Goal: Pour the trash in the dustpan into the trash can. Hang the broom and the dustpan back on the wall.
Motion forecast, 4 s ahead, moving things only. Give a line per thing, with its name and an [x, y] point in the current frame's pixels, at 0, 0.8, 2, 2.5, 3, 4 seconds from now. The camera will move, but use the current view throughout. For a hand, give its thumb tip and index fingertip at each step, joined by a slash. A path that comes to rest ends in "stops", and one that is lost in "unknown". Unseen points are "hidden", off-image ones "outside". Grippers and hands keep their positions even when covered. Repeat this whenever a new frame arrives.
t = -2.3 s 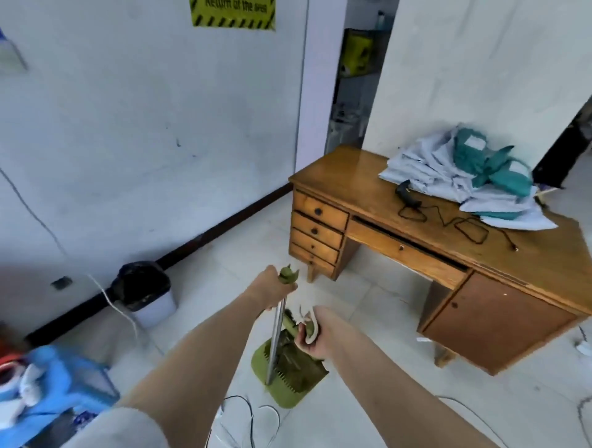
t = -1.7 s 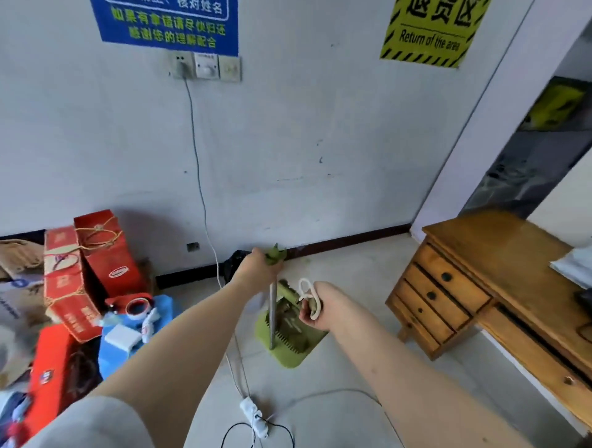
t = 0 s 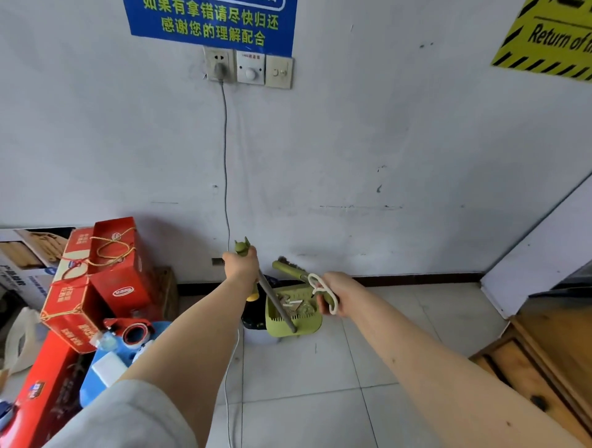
green long-handled dustpan: [287, 312] [277, 299] hidden hidden [256, 293] [258, 300]
green broom with white cord loop: [303, 276] [274, 266] [254, 261] [255, 255] [262, 261] [301, 286]
small pile of trash scraps: [291, 304] [278, 298] hidden [226, 321] [226, 321] hidden
left hand: [251, 247]/[239, 257] [198, 274]/[214, 278] unknown
right hand: [325, 291]/[315, 288] [295, 273]/[290, 281] [285, 262]/[275, 268] [283, 259]/[272, 269] [291, 265]/[282, 272] [317, 269]/[314, 271]

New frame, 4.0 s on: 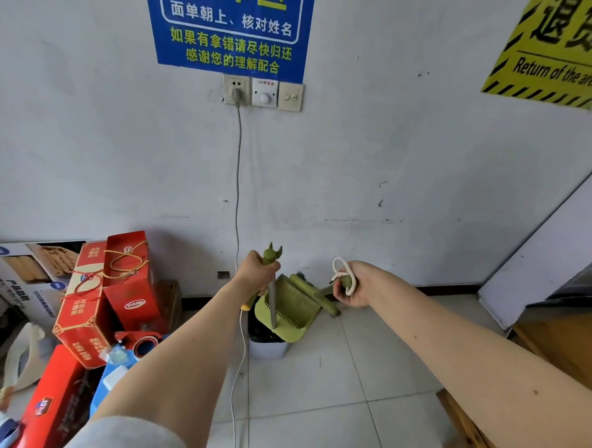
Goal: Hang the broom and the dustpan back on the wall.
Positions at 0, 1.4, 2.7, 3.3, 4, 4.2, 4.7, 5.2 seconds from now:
green long-handled dustpan: [280, 307] [379, 290] [412, 236] [415, 240] [454, 203] [445, 194] [415, 143] [413, 124]
green broom with white cord loop: [324, 292] [421, 245] [435, 207] [425, 224] [462, 199] [452, 190] [422, 140] [422, 118]
left hand: [275, 265]/[264, 265] [404, 201]/[394, 193] [459, 148]/[438, 143] [512, 98]/[507, 51] [479, 109]/[487, 111] [472, 108]/[475, 115] [441, 78]/[440, 80] [434, 57]/[432, 57]
right hand: [337, 276]/[336, 277] [421, 140]/[419, 152] [400, 187]/[403, 189] [405, 216]/[412, 218] [446, 189]/[456, 168] [476, 122]/[472, 120] [448, 85]/[446, 87] [440, 64]/[438, 65]

